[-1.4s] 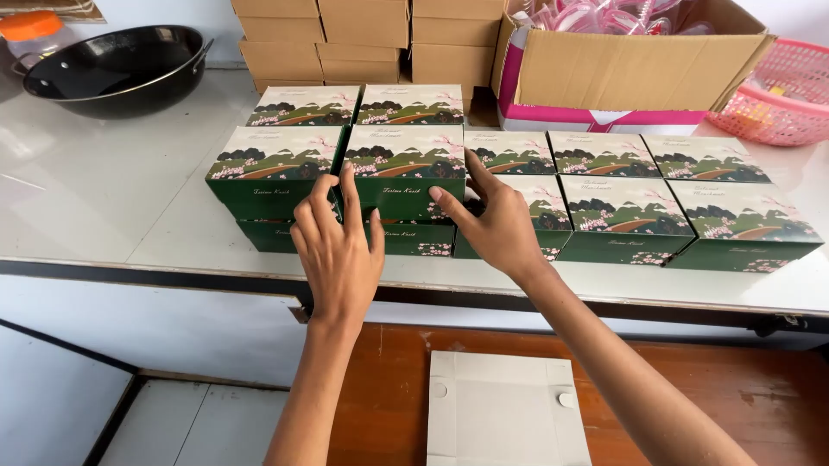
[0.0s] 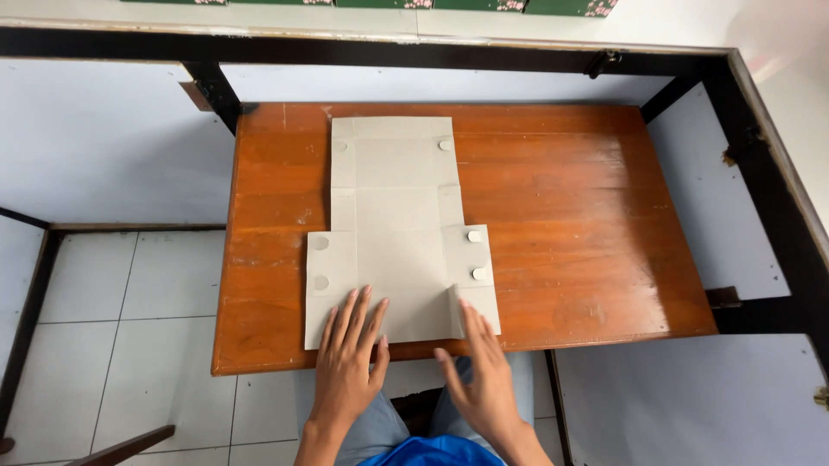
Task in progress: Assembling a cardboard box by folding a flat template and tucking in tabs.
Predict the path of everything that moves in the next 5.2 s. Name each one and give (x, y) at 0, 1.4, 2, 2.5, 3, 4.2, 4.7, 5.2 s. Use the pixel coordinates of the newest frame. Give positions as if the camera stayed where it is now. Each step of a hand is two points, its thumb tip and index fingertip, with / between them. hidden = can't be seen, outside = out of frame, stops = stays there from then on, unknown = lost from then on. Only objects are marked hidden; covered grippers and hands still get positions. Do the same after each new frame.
left hand: (384, 339)/(386, 297) (404, 346)/(407, 311) (334, 363)/(302, 329) (401, 370)/(386, 325) (398, 399)/(384, 357) (375, 255)/(384, 245) (395, 245)/(400, 234) (409, 256)/(412, 234)
right hand: (438, 354)/(464, 302) (394, 421)/(407, 365) (370, 380)/(374, 328) (392, 402)/(398, 348) (336, 375)/(350, 314) (487, 277)/(496, 256) (480, 268)/(450, 250) (452, 261)/(430, 235)

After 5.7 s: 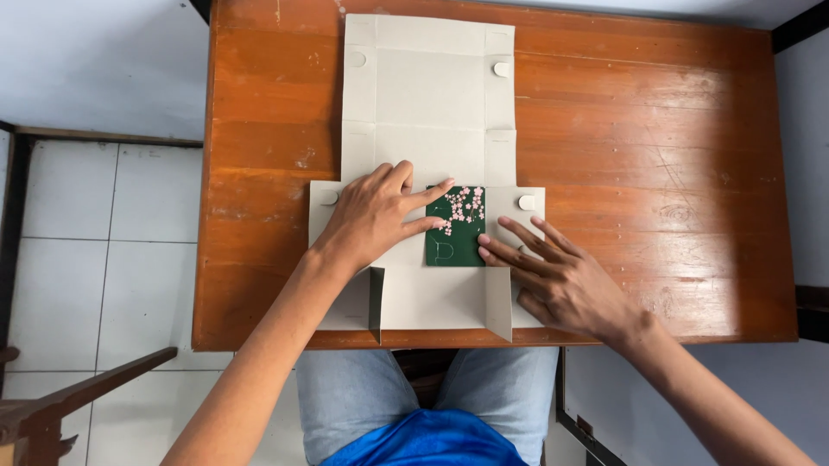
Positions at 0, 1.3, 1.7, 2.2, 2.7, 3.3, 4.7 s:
cardboard box template, grey inside with green printed outside: (429, 181) (425, 208) (423, 209) (420, 203) (425, 191) (428, 191) (433, 191)
left hand: (443, 222)/(450, 187) (329, 297)/(312, 253) (335, 299)/(326, 257) (383, 252)/(397, 218) (378, 230)/(390, 208) (394, 237)/(390, 173) (363, 324)/(349, 303)
right hand: (522, 284)/(512, 281) (399, 319)/(379, 275) (398, 318)/(377, 273) (390, 324)/(383, 285) (393, 303)/(359, 265) (529, 356)/(521, 331) (502, 319)/(514, 285)

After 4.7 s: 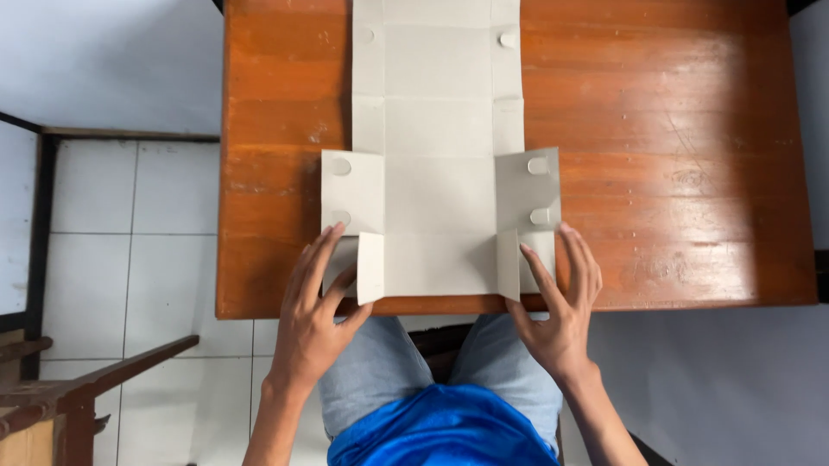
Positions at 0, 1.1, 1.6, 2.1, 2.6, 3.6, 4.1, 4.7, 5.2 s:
cardboard box template, grey inside with green printed outside: (440, 158) (441, 139) (444, 139) (445, 137) (445, 137) (454, 125) (444, 129) (448, 129) (452, 128)
left hand: (376, 289)/(361, 269) (388, 225)/(379, 177) (423, 233)/(417, 175) (456, 220)/(532, 193) (479, 227)/(530, 192) (469, 207)/(529, 187) (484, 222)/(519, 170) (517, 222)/(514, 196) (514, 224)/(512, 202)
right hand: (512, 284)/(523, 248) (515, 226)/(521, 203) (513, 231)/(520, 209) (512, 229)/(519, 216) (558, 214)/(549, 226) (534, 206)/(526, 221) (531, 206)/(524, 219) stops

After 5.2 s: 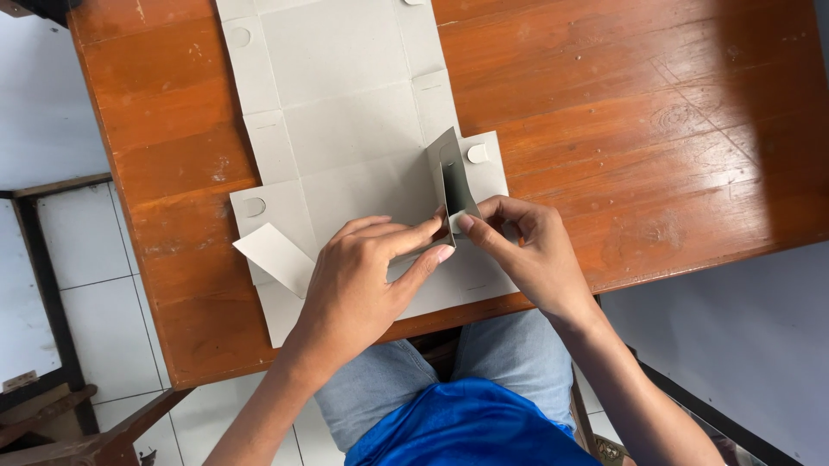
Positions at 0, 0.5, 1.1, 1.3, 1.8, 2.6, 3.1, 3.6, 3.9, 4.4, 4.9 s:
cardboard box template, grey inside with green printed outside: (358, 142) (355, 145) (353, 148) (354, 153) (336, 159) (315, 166) (314, 165) (312, 165) (312, 164) (307, 166) (313, 162)
left hand: (445, 252)/(443, 219) (445, 255)/(440, 211) (462, 274)/(437, 208) (447, 280)/(423, 219) (217, 337)/(211, 306) (247, 290)/(258, 277) (254, 277)/(280, 275) (260, 274)/(280, 283) (262, 273)/(283, 288) (250, 277)/(270, 295) (263, 274)/(281, 289)
right hand: (461, 217)/(460, 240) (480, 235)/(474, 225) (456, 242)/(466, 247) (443, 228)/(483, 252) (423, 201)/(499, 256) (288, 300)/(274, 297) (294, 289)/(276, 273) (289, 291)/(277, 272) (291, 293)/(276, 271) (279, 286)/(266, 271) (297, 285)/(274, 268)

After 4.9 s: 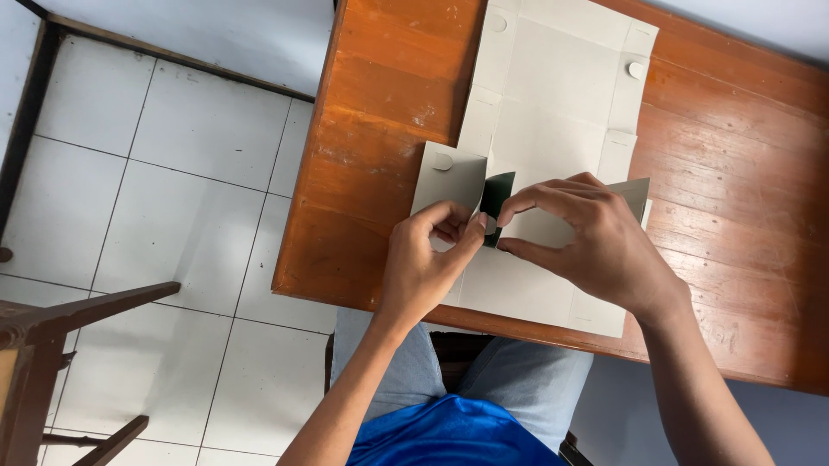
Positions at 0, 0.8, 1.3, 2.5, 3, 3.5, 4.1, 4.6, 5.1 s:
cardboard box template, grey inside with green printed outside: (549, 150) (549, 146) (551, 147) (570, 154) (532, 153) (541, 151) (529, 161) (531, 161) (554, 152)
left hand: (485, 220)/(477, 241) (490, 224)/(474, 226) (500, 239)/(492, 242) (533, 199)/(489, 214) (600, 126)/(574, 131) (594, 119)/(555, 123) (563, 154)/(530, 120) (562, 154)/(532, 122) (482, 88)/(490, 81)
right hand: (502, 244)/(502, 220) (503, 231)/(500, 217) (503, 236)/(483, 166) (642, 219)/(641, 242) (647, 185)/(643, 173) (634, 187)/(603, 151) (638, 187)/(611, 126) (645, 214)/(611, 196) (620, 170)/(594, 122)

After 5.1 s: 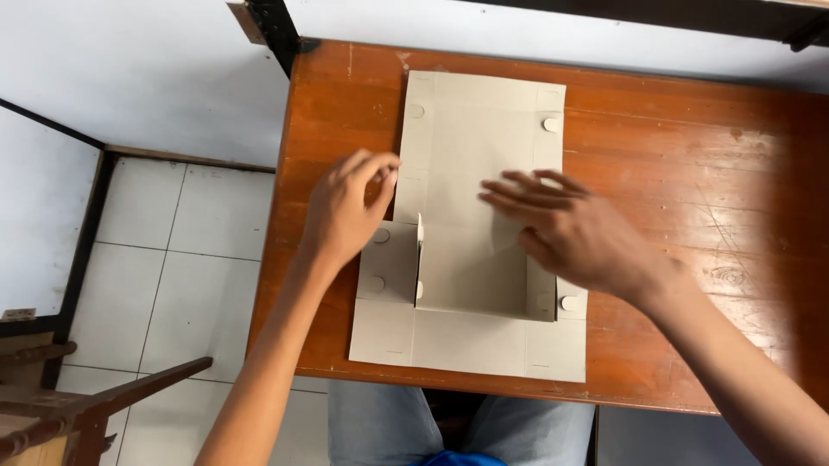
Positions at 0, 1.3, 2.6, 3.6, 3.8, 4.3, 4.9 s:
left hand: (391, 176)/(399, 168) (408, 213)/(426, 223) (419, 165)/(406, 146) (443, 149)/(451, 126) (444, 151)/(450, 121) (444, 152)/(456, 116) (445, 149)/(409, 83)
right hand: (519, 229)/(479, 193) (483, 247)/(444, 221) (561, 189)/(566, 160) (531, 160)/(527, 149) (525, 161)/(521, 126) (525, 158)/(521, 119) (548, 121)/(568, 91)

